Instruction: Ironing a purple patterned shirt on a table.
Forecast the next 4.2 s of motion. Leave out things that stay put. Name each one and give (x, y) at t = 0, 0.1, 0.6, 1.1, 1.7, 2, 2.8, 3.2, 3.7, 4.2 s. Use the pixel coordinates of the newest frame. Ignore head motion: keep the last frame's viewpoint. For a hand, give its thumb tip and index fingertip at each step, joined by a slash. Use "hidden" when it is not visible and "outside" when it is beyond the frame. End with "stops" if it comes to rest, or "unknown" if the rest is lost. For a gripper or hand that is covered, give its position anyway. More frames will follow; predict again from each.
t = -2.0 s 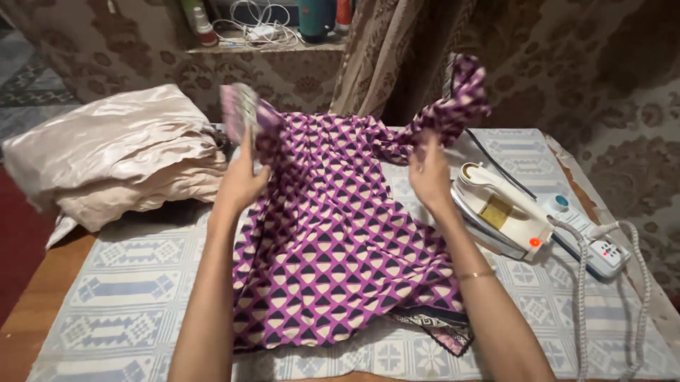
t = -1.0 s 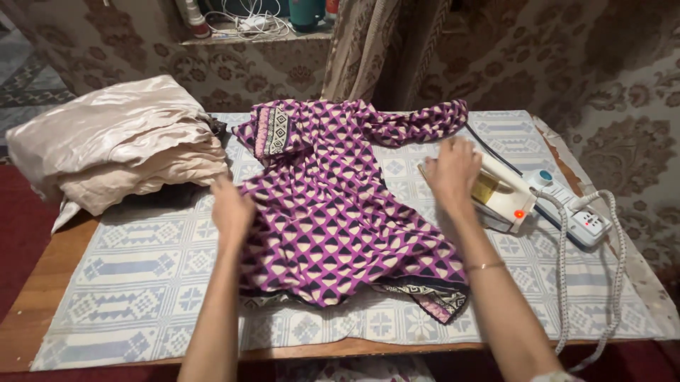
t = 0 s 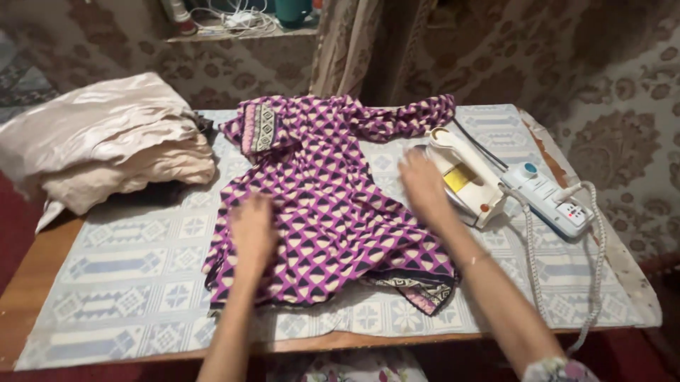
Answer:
purple patterned shirt: (317, 204) (310, 207) (324, 201) (329, 166) (324, 163) (324, 170) (322, 180) (329, 180) (323, 181) (321, 187)
left hand: (266, 219)/(268, 199) (247, 228)/(223, 205) (239, 228)/(223, 244) (239, 169)/(206, 158) (234, 204)/(228, 192) (216, 209)/(234, 216) (196, 229)/(207, 227) (226, 246)/(219, 223) (197, 247)/(197, 241) (215, 269)/(193, 283)
right hand: (402, 178)/(402, 167) (379, 205)/(399, 200) (409, 187)/(409, 194) (402, 147)/(416, 128) (427, 212)/(437, 205) (430, 217)/(437, 209) (449, 228)/(454, 226) (440, 234)/(438, 244) (450, 237)/(450, 240) (452, 237)/(448, 239)

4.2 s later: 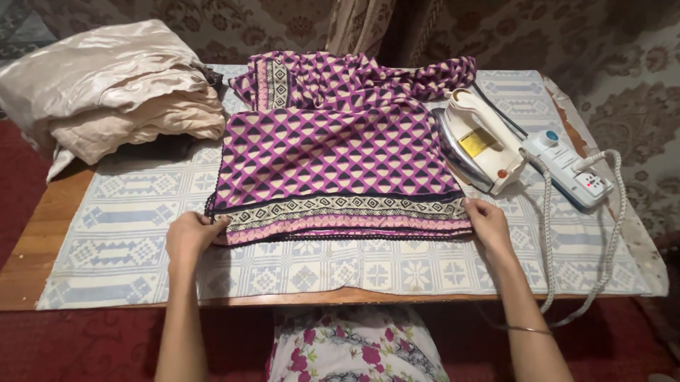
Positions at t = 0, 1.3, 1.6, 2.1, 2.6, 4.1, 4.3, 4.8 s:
purple patterned shirt: (335, 146) (336, 148) (339, 151) (338, 158) (340, 170) stops
left hand: (228, 221)/(207, 233) (217, 196)/(209, 195) (221, 213)/(203, 228) (218, 204)/(201, 209) (209, 203)/(196, 213) (258, 173)/(234, 167) (258, 156)/(257, 161) (237, 154)/(215, 140)
right hand: (465, 202)/(460, 205) (465, 210)/(468, 208) (474, 221)/(482, 220) (456, 219)/(472, 215) (473, 195)/(484, 194) (407, 163)/(418, 156) (410, 166)/(404, 155) (432, 140)/(441, 135)

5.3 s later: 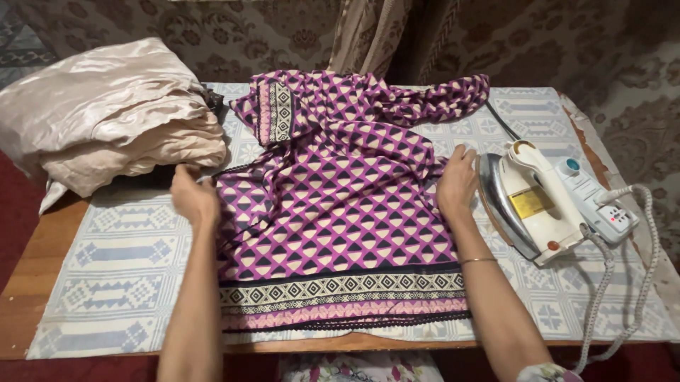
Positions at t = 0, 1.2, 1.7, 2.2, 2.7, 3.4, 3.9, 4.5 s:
left hand: (214, 178)/(202, 173) (224, 150)/(216, 151) (230, 181)/(215, 172) (315, 255)/(314, 249) (341, 326)/(343, 306) (336, 324)/(338, 313) (345, 331)/(337, 320) (232, 196)/(216, 201)
right hand: (453, 170)/(458, 155) (449, 153)/(458, 153) (447, 169)/(462, 135) (397, 253)/(400, 241) (392, 310)/(389, 298) (394, 322)/(394, 308) (402, 330)/(393, 319) (451, 236)/(458, 219)

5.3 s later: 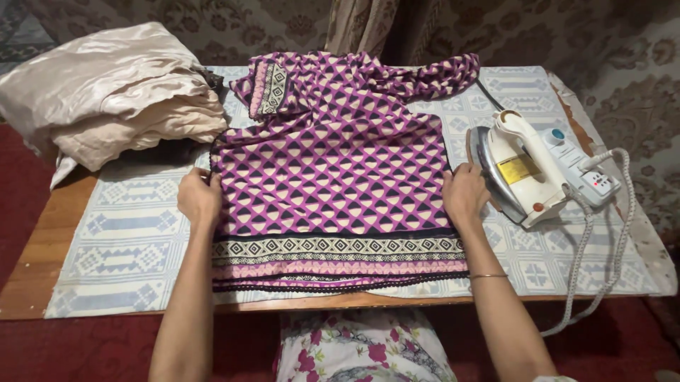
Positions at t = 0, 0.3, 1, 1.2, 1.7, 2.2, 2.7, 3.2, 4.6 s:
left hand: (217, 174)/(207, 177) (215, 174)/(203, 176) (294, 281)/(293, 265) (280, 284)/(285, 264) (278, 269)/(269, 262) (222, 226)/(205, 227) (221, 225)/(202, 224) (206, 176)/(201, 179) (228, 147)/(216, 144)
right hand: (446, 172)/(462, 171) (453, 173)/(466, 168) (323, 282)/(320, 267) (333, 277)/(323, 266) (391, 257)/(393, 255) (456, 229)/(478, 230) (467, 230)/(470, 223) (443, 177)/(450, 164) (442, 129)/(451, 118)

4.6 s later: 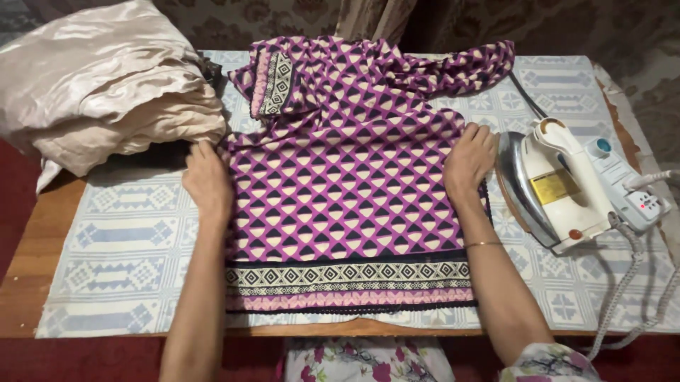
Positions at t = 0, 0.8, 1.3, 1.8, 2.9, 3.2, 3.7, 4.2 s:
white clothes iron: (554, 187) (554, 187) (554, 187) (542, 179) (545, 188) (491, 206) (462, 180) (449, 198)
left hand: (224, 154)/(211, 151) (325, 234)/(315, 211) (215, 243)/(206, 222) (365, 212)/(358, 184) (367, 213)/(358, 186) (366, 214)/(355, 186) (365, 213)/(349, 185) (298, 207)/(292, 185)
right hand: (463, 137)/(473, 125) (371, 226)/(380, 202) (463, 232)/(478, 207) (520, 135)/(539, 108) (542, 149)/(575, 127) (473, 193)/(474, 157) (434, 154)/(446, 120) (417, 202)/(411, 168)

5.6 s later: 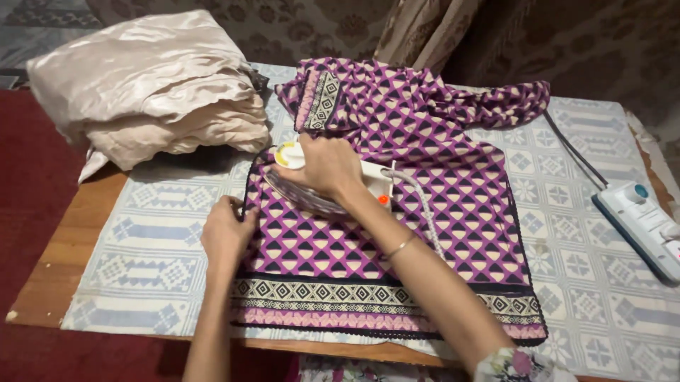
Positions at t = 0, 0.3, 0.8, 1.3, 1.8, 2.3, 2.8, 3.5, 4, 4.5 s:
white clothes iron: (326, 180) (323, 180) (316, 232) (317, 184) (323, 237) (401, 239) (495, 250) (339, 241) (319, 193) (356, 208)
left hand: (256, 207)/(237, 206) (249, 206)/(237, 211) (203, 220)/(207, 218) (253, 241)/(238, 250) (212, 232)/(222, 228) (257, 245)/(233, 247) (247, 239)/(231, 229) (228, 252)/(231, 225) (207, 241)/(200, 223) (258, 215)/(261, 194)
right hand: (272, 171)/(308, 152) (267, 162)/(304, 144) (253, 235)/(290, 204) (258, 170)/(295, 154) (266, 251)/(295, 213) (354, 244)/(376, 214) (451, 249)/(477, 227) (284, 257)/(308, 212) (263, 193)/(297, 169) (301, 192)/(334, 178)

